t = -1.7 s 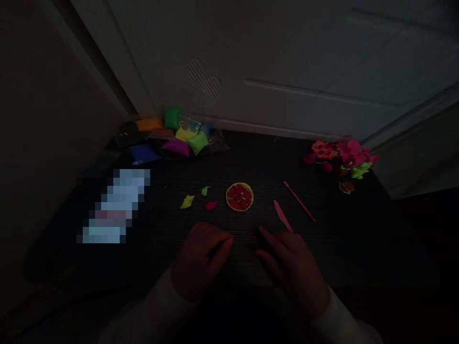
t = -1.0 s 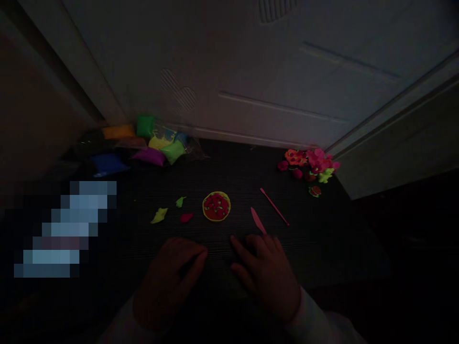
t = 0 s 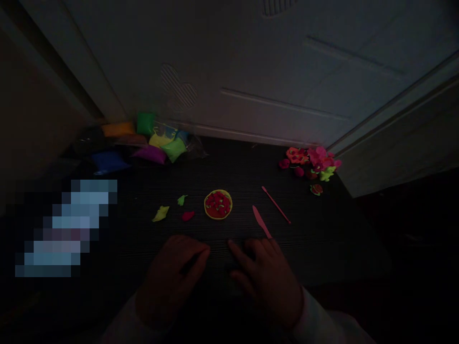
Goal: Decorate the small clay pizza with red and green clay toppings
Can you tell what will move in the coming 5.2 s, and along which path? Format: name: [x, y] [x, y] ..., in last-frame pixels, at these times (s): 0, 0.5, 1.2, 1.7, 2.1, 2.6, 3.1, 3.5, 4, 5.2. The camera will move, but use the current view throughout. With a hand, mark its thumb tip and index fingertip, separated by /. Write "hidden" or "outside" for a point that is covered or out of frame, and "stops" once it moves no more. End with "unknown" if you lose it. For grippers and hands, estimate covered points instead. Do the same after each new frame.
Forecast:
tiny red clay piece: [229, 241] [231, 246] [226, 254] [231, 248] hidden hidden hidden hidden hidden hidden
right hand: [231, 278]/[226, 247] [233, 277]/[227, 248] [230, 286]/[225, 252] [231, 287]/[227, 254] [244, 275]/[239, 244] [234, 252]/[232, 245] [233, 256]/[230, 248] [238, 263]/[230, 246] [233, 268]/[229, 246] [233, 274]/[228, 245]

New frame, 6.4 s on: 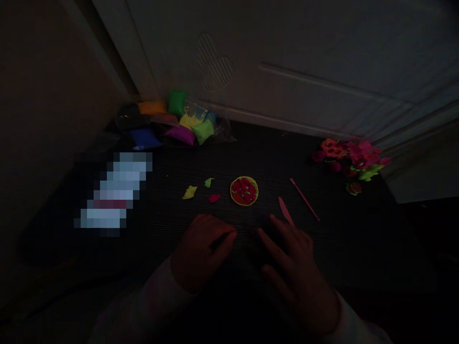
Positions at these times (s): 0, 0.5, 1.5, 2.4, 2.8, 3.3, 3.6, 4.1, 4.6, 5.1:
right hand: [264, 262]/[256, 232] [257, 249]/[250, 224] [265, 248]/[259, 233] [241, 277]/[240, 241] [257, 254]/[256, 225] [261, 236]/[260, 236] [253, 251]/[254, 229] [259, 255]/[257, 224] [260, 259]/[256, 227] [260, 263]/[255, 230]

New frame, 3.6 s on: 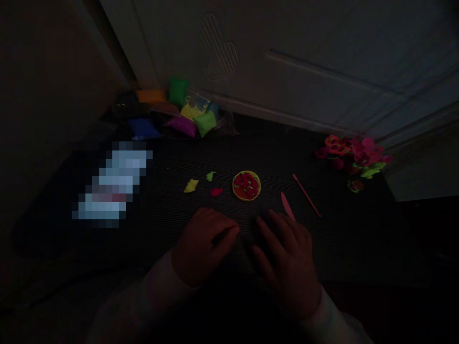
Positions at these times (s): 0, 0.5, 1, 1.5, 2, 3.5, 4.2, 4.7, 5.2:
right hand: [255, 245]/[255, 224] [260, 250]/[258, 219] [261, 253]/[258, 222] [260, 257]/[257, 224] [260, 258]/[256, 225] [257, 263]/[255, 226] [260, 258]/[255, 226] [258, 260]/[252, 227] [256, 260]/[251, 227]

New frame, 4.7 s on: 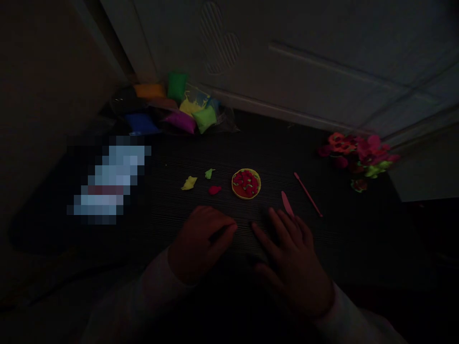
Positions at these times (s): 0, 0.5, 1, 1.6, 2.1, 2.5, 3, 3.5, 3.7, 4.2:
tiny red clay piece: hidden hidden [247, 231] hidden hidden hidden hidden hidden hidden [272, 231]
left hand: [236, 227]/[239, 228] [235, 227]/[239, 228] [235, 227]/[239, 228] [235, 227]/[238, 228] [235, 227]/[239, 228] [235, 228]/[238, 229] [236, 227]/[239, 228] [234, 227]/[237, 226] [235, 226]/[241, 221] [266, 242]/[270, 229]
right hand: [257, 259]/[252, 226] [255, 260]/[251, 226] [255, 259]/[250, 226] [257, 259]/[253, 224] [263, 255]/[260, 221] [256, 256]/[255, 222] [255, 256]/[255, 223] [263, 262]/[262, 221] [339, 269]/[288, 221] [332, 267]/[273, 222]

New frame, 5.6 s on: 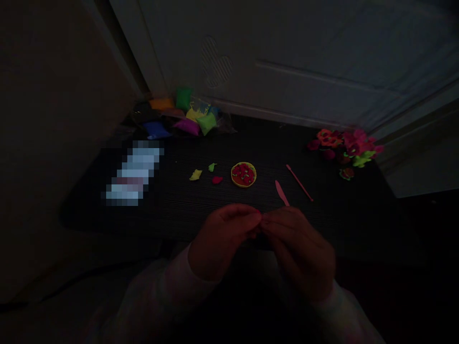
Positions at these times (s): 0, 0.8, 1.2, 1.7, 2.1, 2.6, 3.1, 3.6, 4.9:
tiny red clay piece: [262, 218] [252, 207] [251, 209] hidden hidden hidden hidden hidden hidden
left hand: [263, 216]/[259, 215] [243, 204]/[244, 200] [223, 203]/[224, 199] [222, 204]/[224, 199] [222, 204]/[223, 200] [222, 205]/[224, 201] [251, 213]/[257, 201] [246, 221]/[254, 196] [238, 217]/[249, 200]
right hand: [269, 234]/[259, 228] [259, 217]/[254, 215] [259, 222]/[255, 216] [248, 234]/[248, 205] [247, 233]/[248, 206] [255, 236]/[253, 203] [303, 225]/[251, 200] [298, 218]/[243, 201] [296, 216]/[248, 200]

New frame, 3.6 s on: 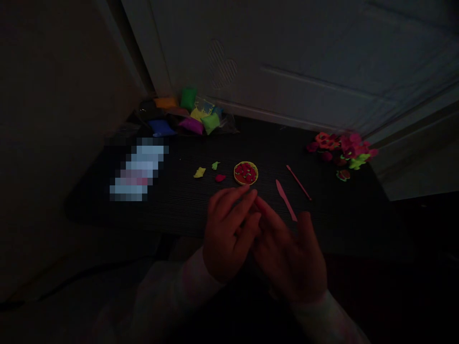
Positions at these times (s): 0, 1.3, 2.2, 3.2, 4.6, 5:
tiny red clay piece: hidden hidden [252, 197] [261, 213] stops
left hand: [251, 215]/[258, 192] [243, 211]/[254, 196] [248, 205]/[251, 201] [256, 217]/[258, 211] [257, 218]/[252, 207] [256, 219]/[253, 210]
right hand: [300, 212]/[248, 197] [298, 211]/[253, 195] [289, 209]/[255, 197] [267, 222]/[258, 217] [270, 227]/[267, 209] [262, 227]/[259, 215]

